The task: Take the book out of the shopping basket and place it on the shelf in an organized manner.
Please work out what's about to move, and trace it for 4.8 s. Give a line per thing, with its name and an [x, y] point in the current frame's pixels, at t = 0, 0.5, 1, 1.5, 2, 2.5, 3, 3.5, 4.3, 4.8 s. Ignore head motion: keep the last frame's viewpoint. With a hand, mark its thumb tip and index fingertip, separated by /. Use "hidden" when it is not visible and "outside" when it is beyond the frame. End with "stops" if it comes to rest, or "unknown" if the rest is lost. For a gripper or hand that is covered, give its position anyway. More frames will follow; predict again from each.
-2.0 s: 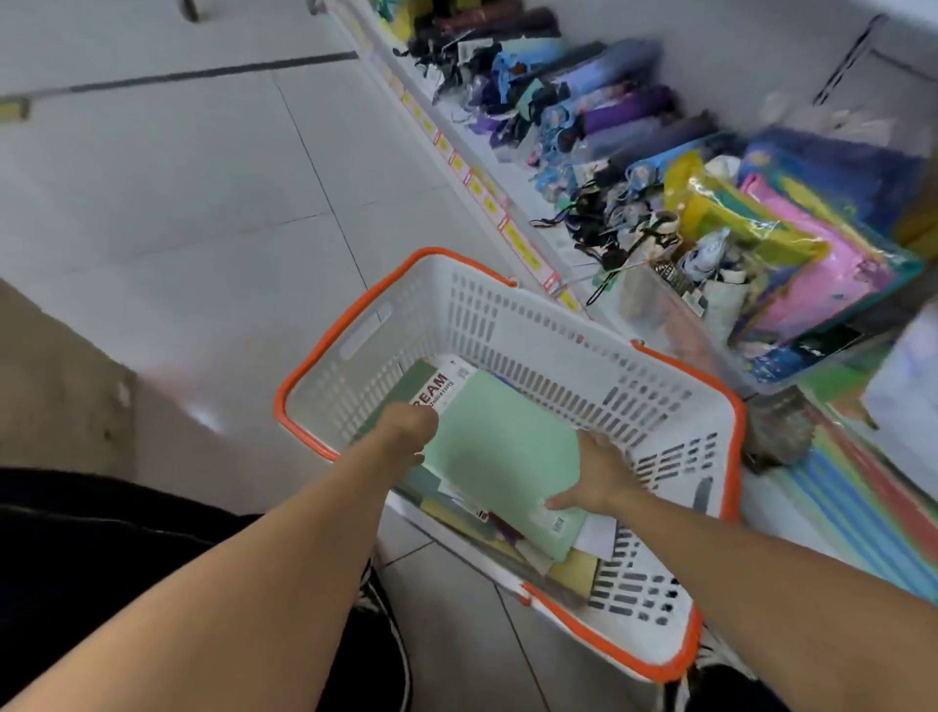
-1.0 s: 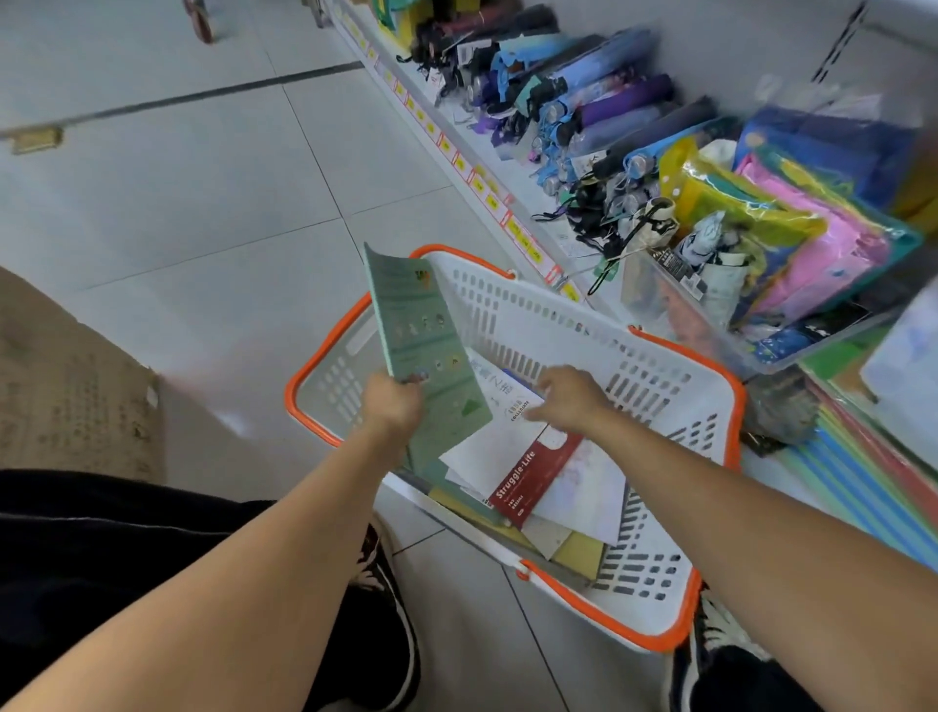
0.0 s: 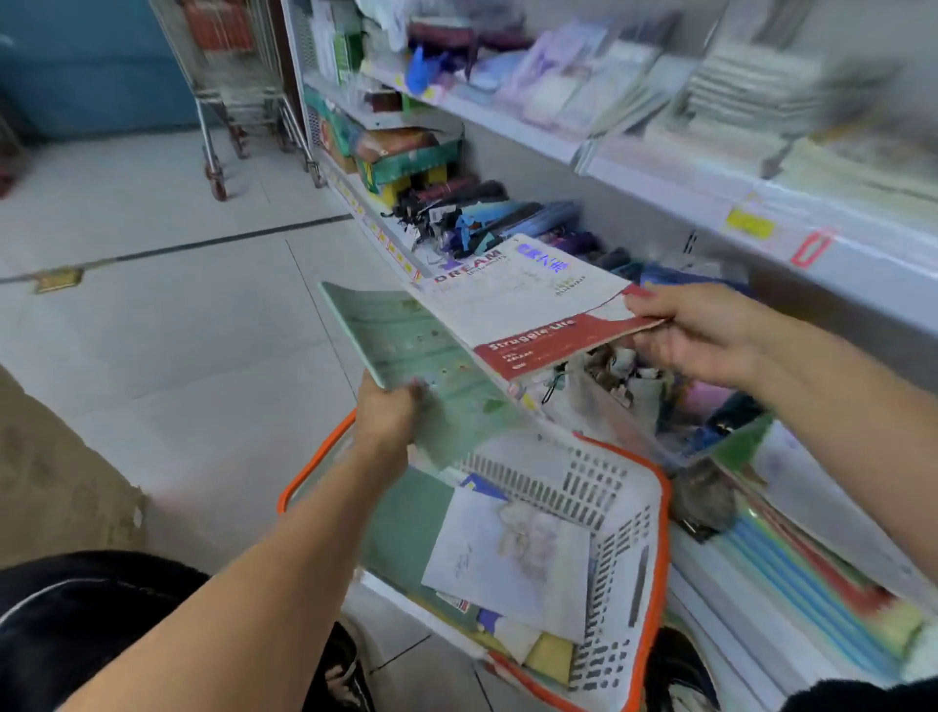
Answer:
white and red DREAM notebook: [531, 304] [745, 84] outside outside outside outside stops
pale lavender castle notebook: [510, 561] [510, 561] [510, 561] [510, 561] [510, 561] [510, 561] [497, 548] [499, 531] [387, 427] [365, 414]
green and white DREAM notebook: [403, 529] [403, 529] [403, 529] [403, 529] [403, 529] [403, 529] [403, 529] [403, 529] [403, 529] [422, 543]
left hand: [421, 380]/[412, 357] [664, 92]/[671, 74] [803, 110]/[808, 126] [808, 161]/[821, 113] [816, 155]/[822, 119] [642, 215]/[645, 197] [426, 528]/[431, 533] [411, 515]/[412, 528] [370, 414]/[380, 411] [350, 413]/[356, 406]
right hand: [624, 302]/[608, 297] [846, 151]/[806, 157] outside outside outside [765, 122]/[761, 151] [523, 620]/[541, 528] [526, 592]/[526, 575] [479, 459]/[489, 476] [474, 571]/[507, 513]

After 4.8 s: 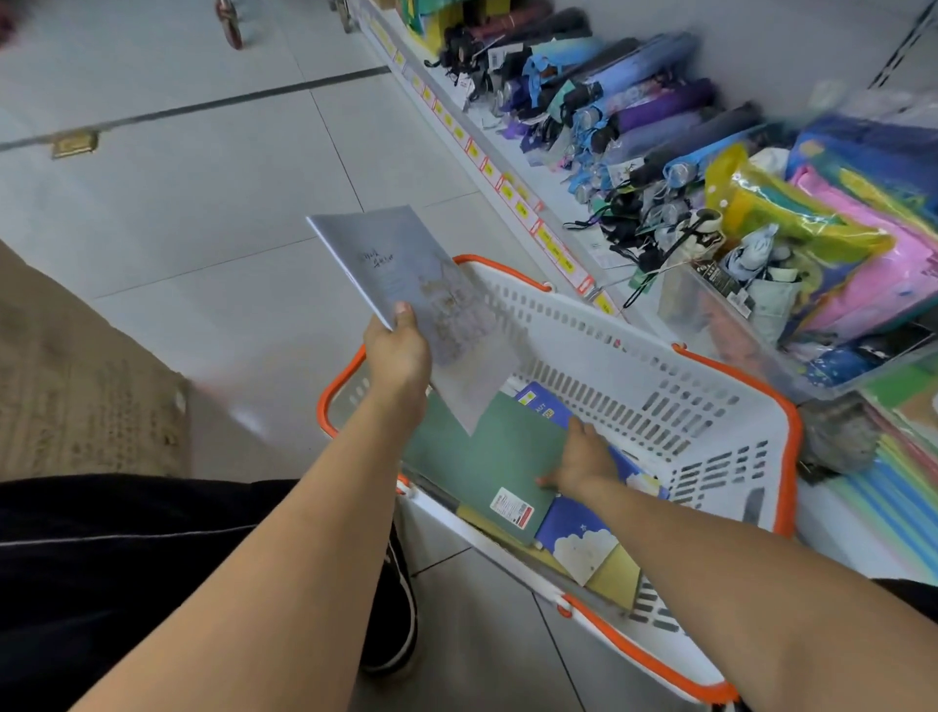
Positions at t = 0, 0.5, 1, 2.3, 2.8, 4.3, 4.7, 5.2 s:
pale lavender castle notebook: [425, 308] [399, 319] hidden hidden hidden hidden hidden hidden
green and white DREAM notebook: [484, 462] [582, 337] [771, 65] outside outside hidden hidden hidden
blue astronaut notebook: [576, 514] [576, 514] [576, 514] hidden hidden [554, 480] [550, 466] [550, 316]
left hand: [399, 305]/[405, 296] [392, 314]/[389, 290] [749, 63]/[743, 61] outside outside [510, 484]/[510, 499] [520, 472]/[494, 477] [544, 367]/[545, 356]
right hand: [533, 487]/[572, 429] [637, 288]/[642, 299] [753, 248]/[718, 181] outside outside [601, 523]/[641, 481] [613, 466]/[608, 454] [655, 345]/[610, 362]

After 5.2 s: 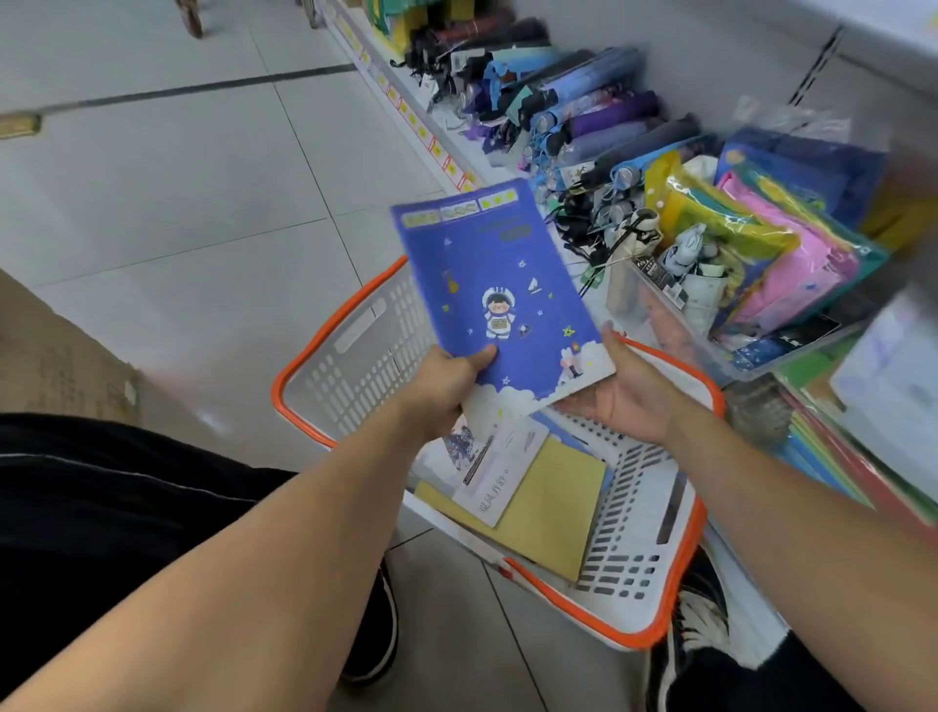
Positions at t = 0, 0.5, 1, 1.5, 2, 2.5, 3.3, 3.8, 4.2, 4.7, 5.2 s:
blue astronaut notebook: [501, 305] [420, 300] [378, 271] [522, 105] outside hidden hidden hidden hidden hidden hidden
white mountain-cover notebook: [481, 458] [463, 434] [494, 365] hidden hidden hidden outside hidden hidden hidden hidden
yellow notebook: [542, 506] [542, 506] [542, 506] [542, 506] [542, 506] [542, 506] [542, 506] [542, 506] [514, 470] [499, 412] [409, 297]
left hand: [491, 350]/[493, 340] [409, 355]/[414, 348] [385, 339]/[352, 273] [539, 20]/[560, 62] outside outside outside [490, 409]/[483, 415] [467, 464]/[458, 467] [473, 395]/[453, 425] [403, 356]/[407, 361]
right hand: [593, 329]/[555, 347] [474, 443]/[488, 460] [563, 340]/[551, 331] [781, 154]/[770, 126] outside outside outside [544, 448]/[562, 432] [531, 503]/[568, 433] [552, 399]/[546, 390] [498, 459]/[530, 415]

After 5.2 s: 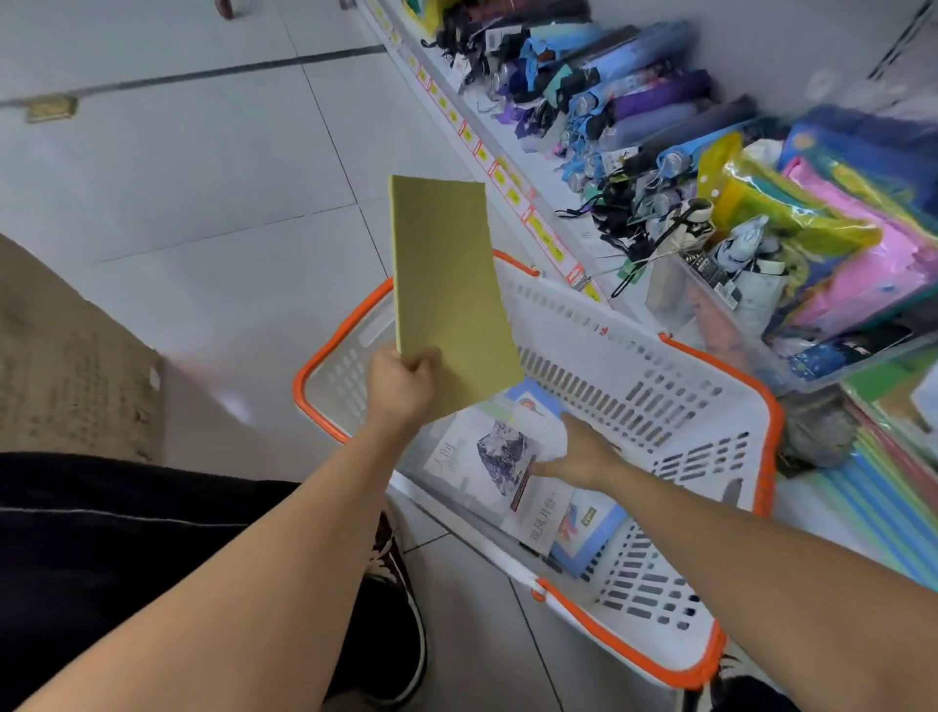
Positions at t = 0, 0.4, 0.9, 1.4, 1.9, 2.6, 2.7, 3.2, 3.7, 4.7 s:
yellow notebook: [447, 294] [398, 287] [391, 299] [416, 295] [352, 236] hidden hidden hidden hidden hidden
white mountain-cover notebook: [498, 462] [490, 459] [529, 476] [541, 467] [647, 275] hidden hidden outside outside hidden
blue-bordered cartoon notebook: [583, 521] [583, 521] [583, 521] [583, 521] [583, 521] hidden hidden hidden hidden [546, 471]
left hand: [431, 353]/[435, 358] [399, 350]/[406, 347] [398, 359]/[400, 360] [407, 356]/[408, 348] [357, 309]/[348, 264] outside outside outside outside [478, 448]/[468, 446]
right hand: [527, 464]/[561, 417] [543, 490]/[580, 432] [596, 465]/[613, 437] [581, 491]/[613, 467] [686, 254]/[662, 242] unknown

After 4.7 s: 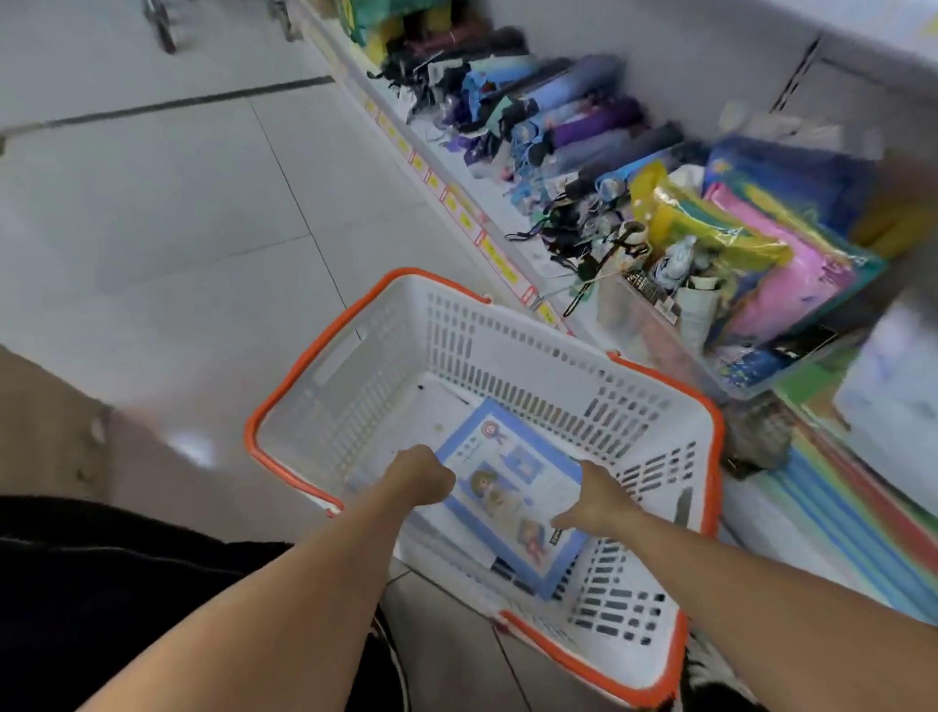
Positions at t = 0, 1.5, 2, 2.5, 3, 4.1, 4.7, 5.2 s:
blue-bordered cartoon notebook: [510, 495] [370, 314] [337, 276] [663, 37] hidden hidden hidden hidden
white notebook with small drawing: [418, 433] [418, 433] [429, 459] hidden hidden hidden hidden hidden
pink sunset-cover notebook: hidden [524, 529] [524, 529] [524, 529] [524, 529] [524, 529] [524, 529] [487, 494]
left hand: [441, 478]/[429, 478] [382, 358]/[385, 359] [361, 337]/[361, 324] [529, 141]/[539, 174] outside outside [566, 325]/[566, 331] [437, 476]/[445, 477]
right hand: [542, 527]/[580, 461] [496, 520]/[534, 455] [523, 417]/[529, 400] outside/[906, 40] outside outside [586, 281]/[589, 304] [517, 527]/[562, 453]

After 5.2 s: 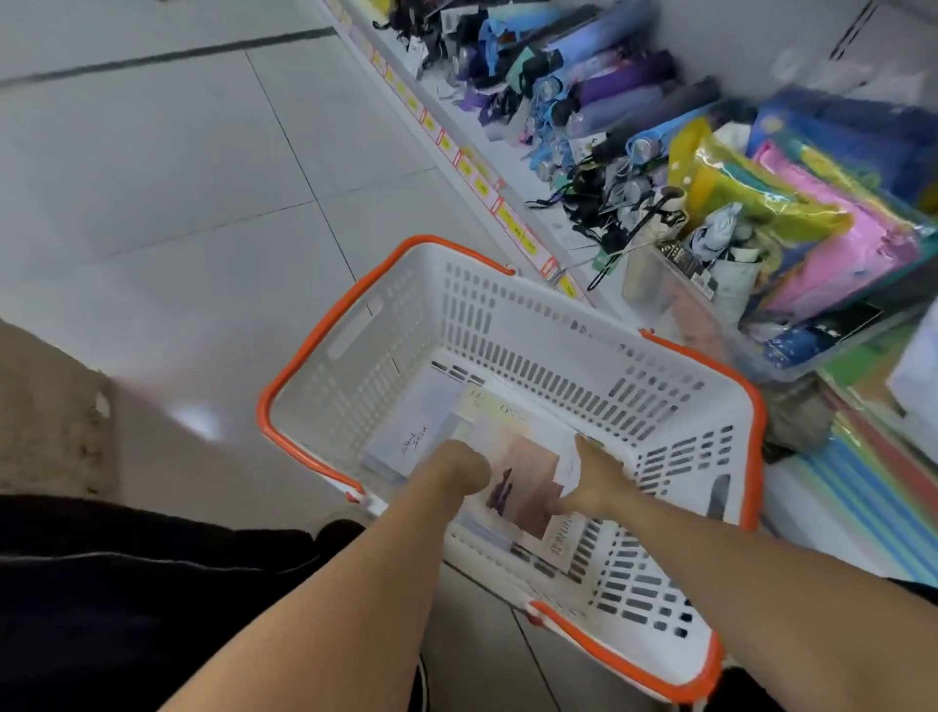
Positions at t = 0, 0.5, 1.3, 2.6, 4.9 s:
pink sunset-cover notebook: [513, 477] [504, 449] [419, 273] hidden hidden
pale lavender castle notebook: [415, 430] [415, 430] [415, 430] outside hidden
white notebook with green edge: hidden hidden [559, 527] hidden [519, 461]
left hand: [458, 457]/[467, 459] [491, 445]/[451, 462] [413, 330]/[414, 323] outside [441, 439]/[430, 447]
right hand: [538, 509]/[583, 433] [564, 418]/[565, 396] [510, 484]/[547, 426] outside [554, 507]/[604, 435]

